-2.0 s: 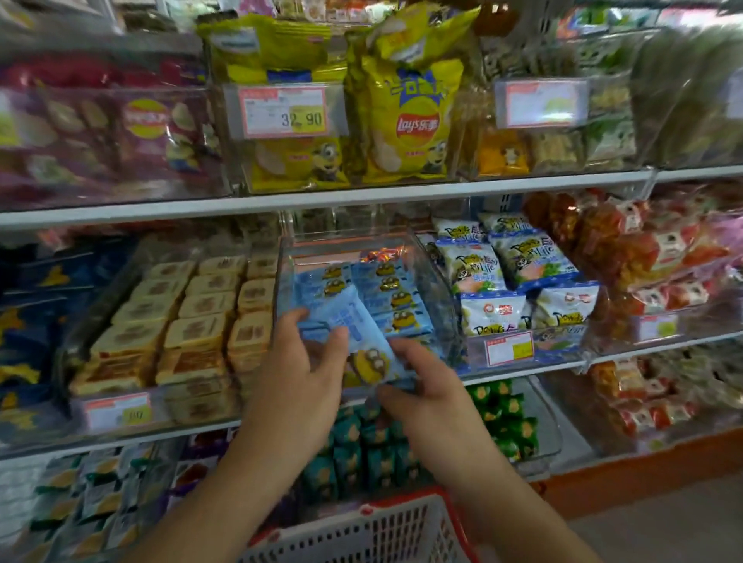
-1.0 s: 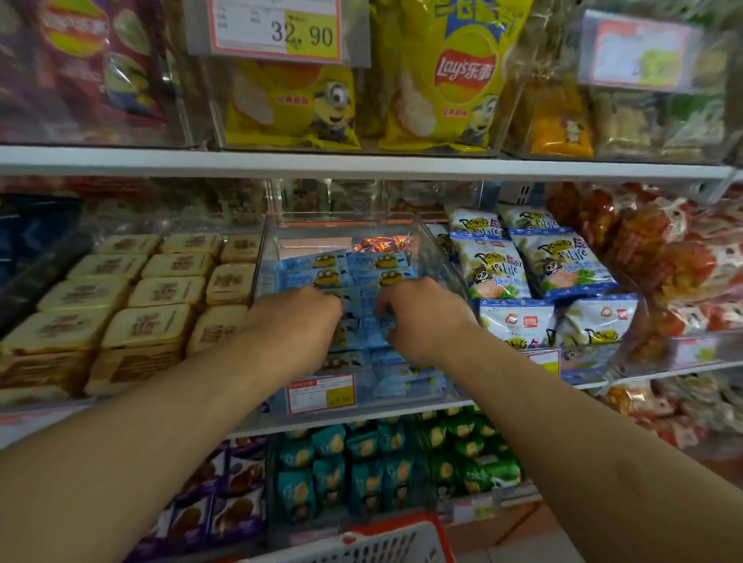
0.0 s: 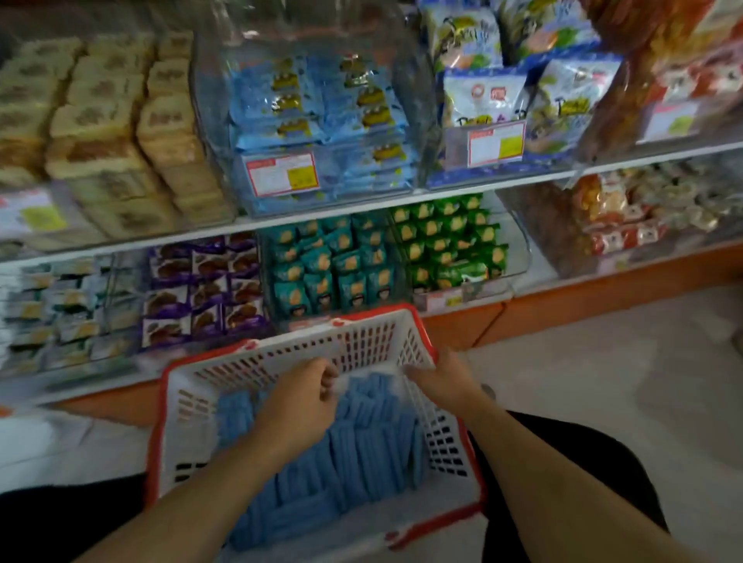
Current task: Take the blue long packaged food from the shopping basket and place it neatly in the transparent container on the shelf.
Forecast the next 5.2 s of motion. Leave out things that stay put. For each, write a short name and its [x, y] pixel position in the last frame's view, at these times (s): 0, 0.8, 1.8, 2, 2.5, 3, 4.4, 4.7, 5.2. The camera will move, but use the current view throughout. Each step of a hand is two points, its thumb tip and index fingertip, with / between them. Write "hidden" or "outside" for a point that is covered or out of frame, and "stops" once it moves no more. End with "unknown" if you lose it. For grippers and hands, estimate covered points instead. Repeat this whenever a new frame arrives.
blue Minion snack packet: hidden hidden [347, 215] [344, 231] [364, 126] [349, 113] [378, 141] [370, 146] [370, 146]
white shopping basket with red rim: [316, 441] [312, 429] [335, 333] [335, 333] [335, 333] [335, 333] [335, 333] [335, 333] [317, 441]
left hand: [331, 388]/[336, 376] [354, 402]/[359, 401] [340, 242]/[307, 183] [360, 257]/[334, 175] [387, 138]/[366, 78] [366, 90]/[337, 81] [361, 106]/[383, 92] [338, 175]/[360, 164] [336, 395]/[340, 390]
right hand: [403, 359]/[425, 356] [420, 361]/[419, 360] [315, 273]/[300, 229] [321, 278]/[296, 252] [396, 127]/[393, 113] [359, 134]/[374, 88] [429, 62]/[427, 47] [441, 206]/[437, 190] [425, 354]/[426, 353]

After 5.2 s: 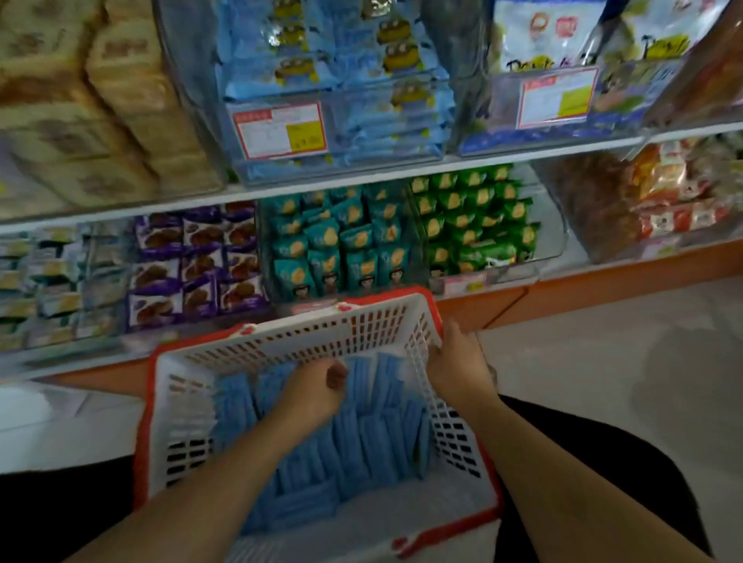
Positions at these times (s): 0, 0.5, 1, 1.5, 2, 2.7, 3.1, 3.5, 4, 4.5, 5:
blue Minion snack packet: hidden hidden [347, 354] [355, 266] [316, 6] [288, 104] [286, 75] [262, 56] [254, 72] stops
white shopping basket with red rim: [319, 435] [315, 428] [323, 432] [305, 344] [305, 344] [305, 344] [305, 344] [305, 344] [306, 449] [320, 435] [309, 441]
left hand: [340, 384]/[345, 379] [344, 423]/[344, 405] [335, 364]/[319, 359] [351, 340]/[331, 275] [302, 48]/outside [248, 74]/[325, 62] [336, 75]/[327, 112] [321, 76]/[299, 73] [167, 409]/[158, 349] [175, 401]/[172, 389] [180, 408]/[161, 375]
right hand: [440, 345]/[441, 343] [437, 351]/[439, 342] [427, 323]/[458, 305] [383, 249]/[385, 244] [437, 10]/outside [362, 53]/[372, 93] [360, 54]/[372, 95] [385, 55]/[384, 86] [324, 338]/[322, 333] [211, 437]/[229, 427] [223, 407]/[234, 393]

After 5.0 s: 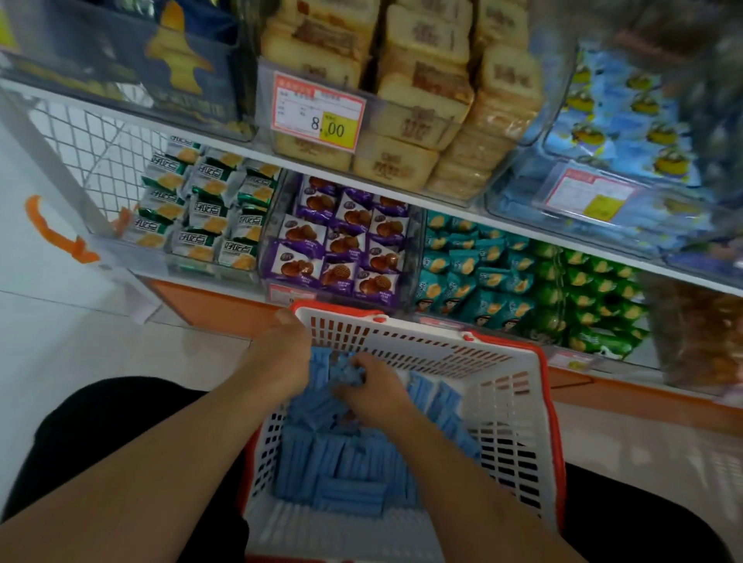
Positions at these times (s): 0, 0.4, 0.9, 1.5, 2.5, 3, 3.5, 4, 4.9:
blue Minion snack packet: [346, 374] [497, 366] [725, 369] [724, 233] [553, 31] [576, 39] stops
white shopping basket with red rim: [401, 447] [408, 458] [734, 400] [734, 400] [734, 400] [734, 400] [416, 483] [403, 438] [407, 436]
left hand: [292, 367]/[281, 329] [307, 348]/[297, 307] [700, 307]/[665, 295] outside [568, 91]/outside [607, 72]/outside [316, 394]/[302, 331] [283, 365]/[280, 359] [286, 367]/[284, 346]
right hand: [333, 383]/[344, 374] [508, 381]/[512, 367] [735, 424]/outside [738, 267]/outside [563, 54]/[562, 31] [709, 169]/[700, 130] [434, 429]/[429, 418] [313, 392]/[318, 386] [302, 389]/[305, 392]

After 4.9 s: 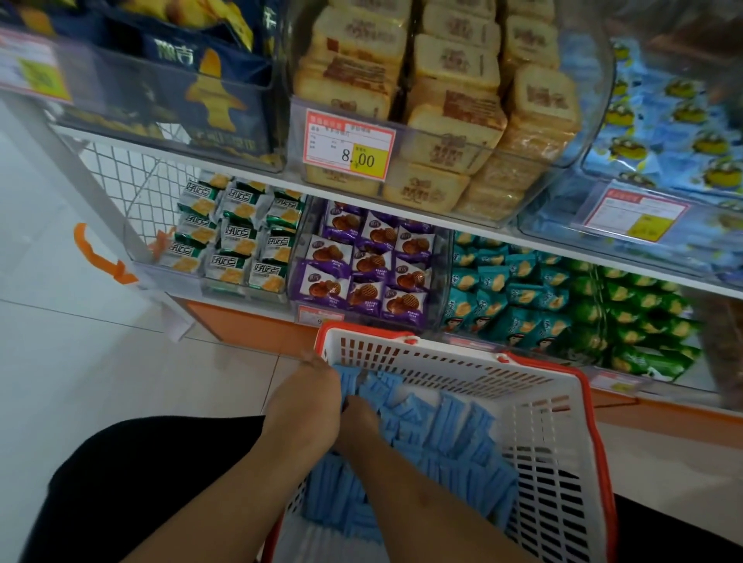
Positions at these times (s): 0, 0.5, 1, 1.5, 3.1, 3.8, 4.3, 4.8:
blue Minion snack packet: hidden [438, 386] [587, 419] [688, 316] [705, 78] [688, 74] stops
white shopping basket with red rim: [441, 464] [429, 470] [470, 534] outside outside [450, 520] [444, 490] [440, 466]
left hand: [317, 390]/[314, 368] [311, 391]/[312, 377] [400, 394]/[411, 348] outside outside [355, 385]/[353, 315] unknown
right hand: [331, 410]/[334, 412] [451, 415]/[436, 400] [699, 500]/[688, 452] outside outside [516, 426]/[521, 401] [338, 419]/[352, 404] [342, 402]/[348, 399]

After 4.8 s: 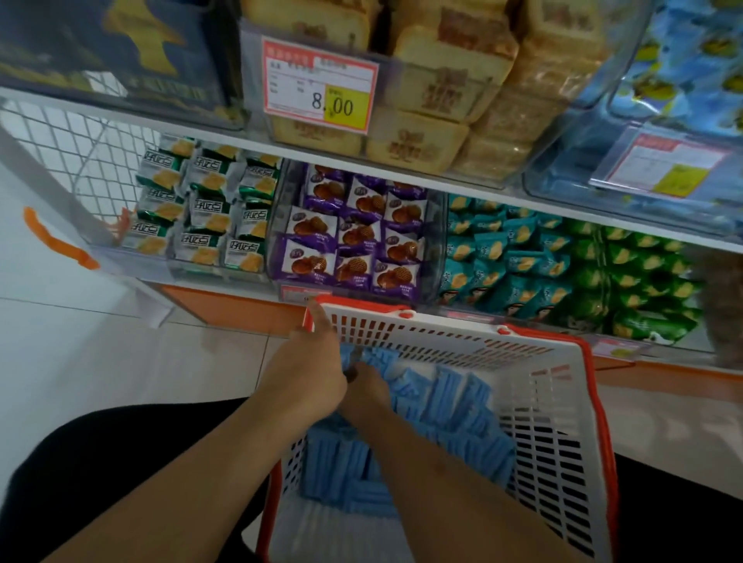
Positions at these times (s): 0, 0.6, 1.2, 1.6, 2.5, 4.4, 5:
blue Minion snack packet: hidden [533, 427] outside outside outside hidden hidden
white shopping basket with red rim: [439, 447] [462, 507] outside outside outside [436, 451] [435, 446]
left hand: [328, 367]/[311, 288] [358, 363]/[364, 322] outside outside [742, 39]/outside [325, 351]/[318, 308] [323, 364]/[325, 286]
right hand: [334, 383]/[340, 380] [575, 406]/[494, 394] outside outside outside [330, 393]/[339, 368] [338, 374]/[342, 364]

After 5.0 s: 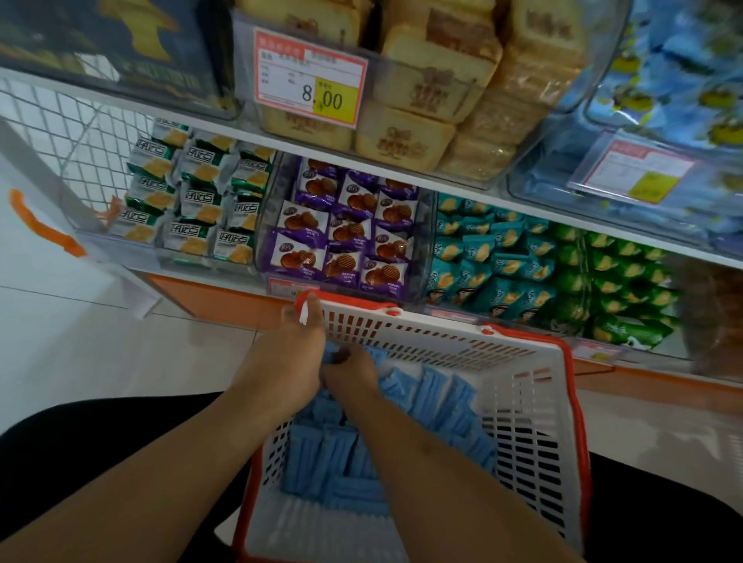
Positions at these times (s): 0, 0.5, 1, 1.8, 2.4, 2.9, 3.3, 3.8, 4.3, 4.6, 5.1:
blue Minion snack packet: [332, 354] [456, 392] [742, 434] outside outside outside outside outside [623, 19] stops
white shopping basket with red rim: [416, 441] [414, 470] [645, 351] [645, 351] [645, 351] [645, 351] [645, 351] [645, 351] [645, 351] [445, 498] [413, 446]
left hand: [308, 357]/[313, 280] [321, 344]/[345, 315] [728, 471]/[734, 425] outside outside [623, 15]/outside [607, 57]/outside [663, 53]/outside [702, 146]/[740, 84] [358, 364]/[371, 305] [293, 406]/[292, 322]
right hand: [324, 369]/[328, 359] [473, 393]/[453, 376] outside/[706, 374] outside outside outside outside outside outside [566, 392]/[574, 345] [344, 480]/[340, 429]

